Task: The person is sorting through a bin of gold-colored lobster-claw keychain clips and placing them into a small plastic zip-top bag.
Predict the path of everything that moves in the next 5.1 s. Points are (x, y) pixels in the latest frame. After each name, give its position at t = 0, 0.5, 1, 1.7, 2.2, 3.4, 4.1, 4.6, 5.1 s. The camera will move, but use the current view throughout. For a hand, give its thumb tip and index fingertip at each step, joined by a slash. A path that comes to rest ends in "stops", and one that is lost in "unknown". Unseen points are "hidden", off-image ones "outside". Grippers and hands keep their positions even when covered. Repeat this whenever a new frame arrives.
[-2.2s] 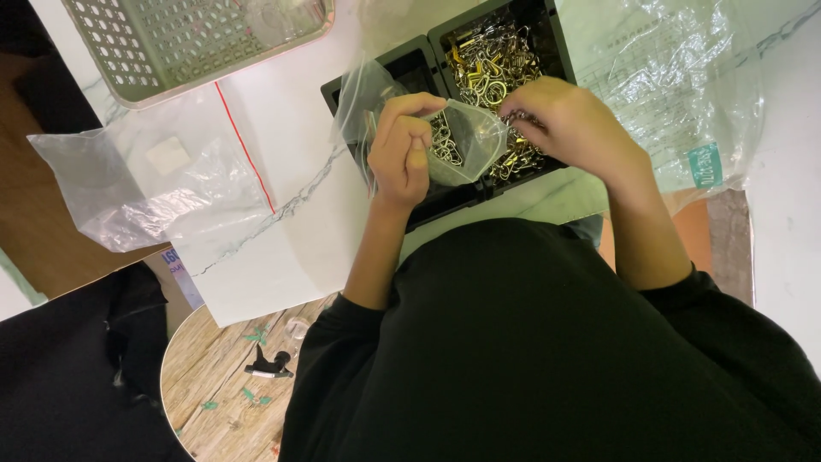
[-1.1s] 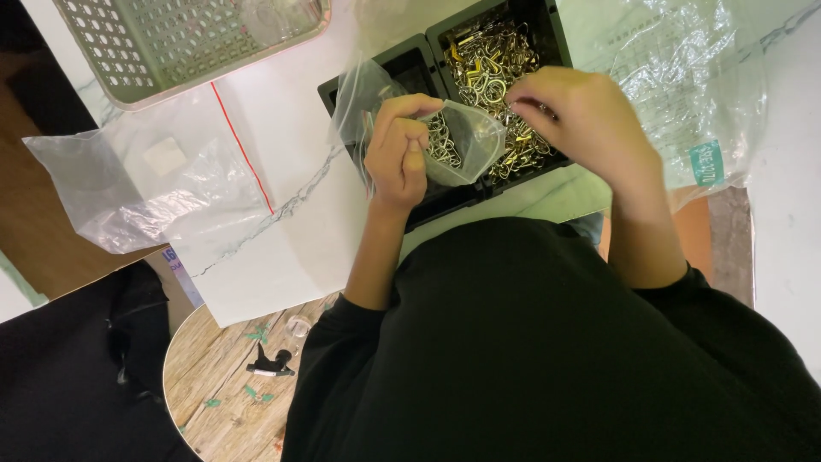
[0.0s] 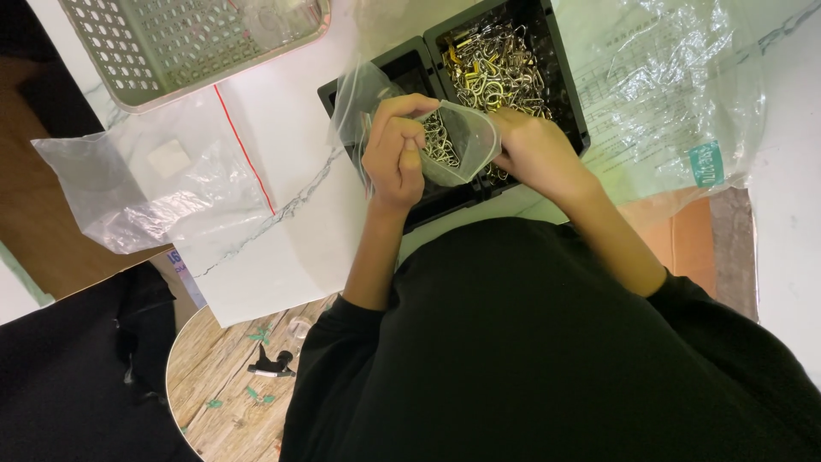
small zip-top bag of silver clips: (454, 141) (452, 142) (453, 143) (455, 143) (455, 143) (454, 142) (453, 144) (452, 145) (436, 152)
metal lobster-claw clip: hidden (512, 125) (492, 119) (448, 137) hidden hidden hidden hidden hidden
left hand: (410, 135)/(420, 137) (407, 133)/(417, 137) (409, 135)/(418, 138) (410, 134)/(419, 138) (409, 135)/(419, 139) (409, 134)/(418, 137) (409, 136)/(419, 140) (408, 139)/(418, 140) (366, 133)/(386, 128)
right hand: (490, 155)/(489, 131) (518, 125)/(518, 119) (520, 121)/(532, 123) (519, 122)/(508, 117) (520, 130)/(507, 124) (538, 77)/(534, 72) (511, 103)/(507, 92) (524, 79)/(529, 81) (500, 85)/(493, 77)

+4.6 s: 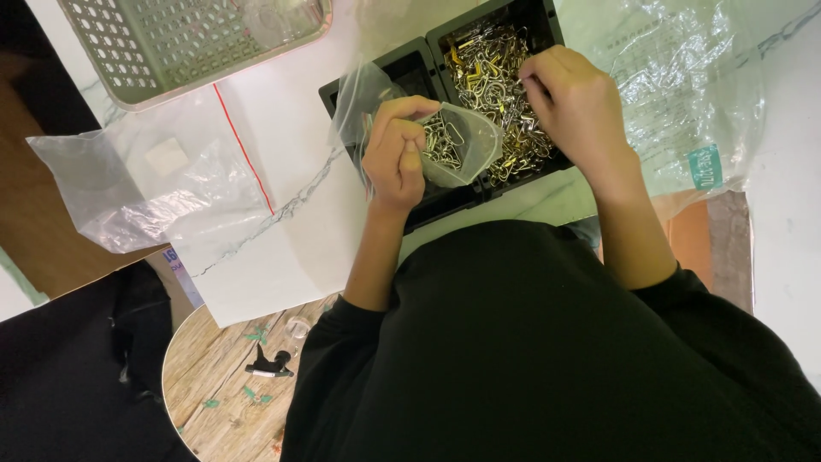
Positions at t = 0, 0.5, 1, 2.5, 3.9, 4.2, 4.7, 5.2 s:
small zip-top bag of silver clips: (457, 144) (440, 150) (440, 150) (440, 150) (440, 150) (440, 150) (446, 160) (441, 155)
small zip-top bag of silver rings: (363, 100) (363, 100) (369, 97) (375, 83) (390, 102) (390, 102) (390, 102) (381, 96)
silver key ring clip: hidden hidden hidden hidden hidden hidden (417, 86) (383, 95)
left hand: (411, 136)/(421, 138) (370, 130)/(390, 126) (338, 121)/(325, 100) (369, 100)/(359, 91) (411, 153)/(418, 117) (413, 153)/(420, 116) (412, 166)/(415, 159) (412, 150)/(377, 104)
right hand: (528, 79)/(533, 80) (502, 85)/(496, 76) (476, 57)/(471, 54) (413, 72)/(422, 67) (472, 75)/(477, 63) (468, 101)/(467, 82) (429, 78)/(425, 69) (397, 104)/(393, 88)

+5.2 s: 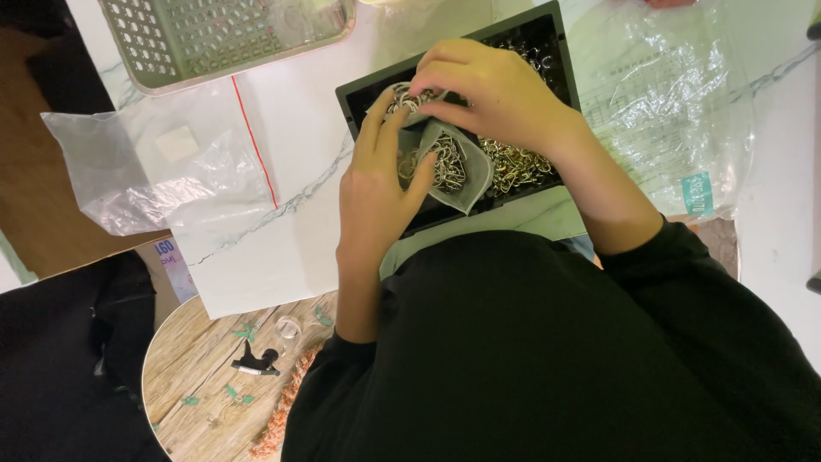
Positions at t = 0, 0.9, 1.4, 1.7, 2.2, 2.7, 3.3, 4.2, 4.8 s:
left hand: (432, 155)/(403, 109) (435, 146)/(426, 125) (433, 140)/(442, 120) stops
right hand: (422, 110)/(421, 94) (515, 88)/(522, 85) (492, 108)/(496, 98) (529, 72)/(527, 70) (517, 86)/(514, 94) (523, 116)/(528, 121) (513, 79)/(514, 82) (514, 97)/(517, 91) (501, 83)/(494, 73)

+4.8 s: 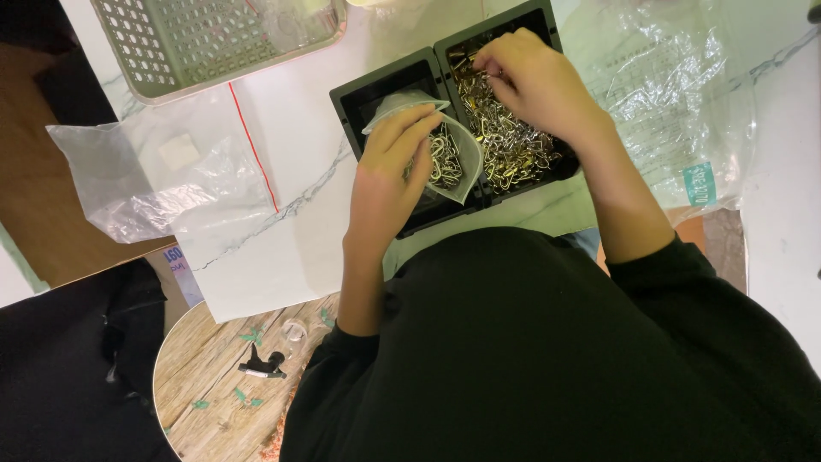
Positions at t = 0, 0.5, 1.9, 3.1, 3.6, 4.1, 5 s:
metal lobster-claw clip: (480, 72) (454, 136) hidden hidden hidden hidden hidden
right hand: (491, 78)/(484, 68) (465, 141)/(459, 124) (519, 96)/(517, 88) (511, 90)/(504, 85) (503, 93)/(499, 86) (506, 83)/(496, 75) (497, 83)/(489, 78)

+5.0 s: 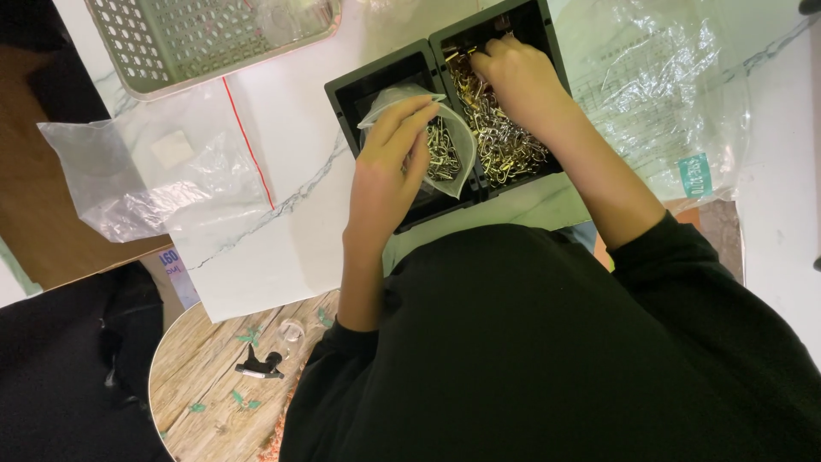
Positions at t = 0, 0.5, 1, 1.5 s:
metal lobster-claw clip: hidden (487, 104) (455, 142) hidden
right hand: (494, 75)/(485, 71) (494, 99)/(490, 91) (478, 135)/(472, 124) (503, 95)/(501, 87)

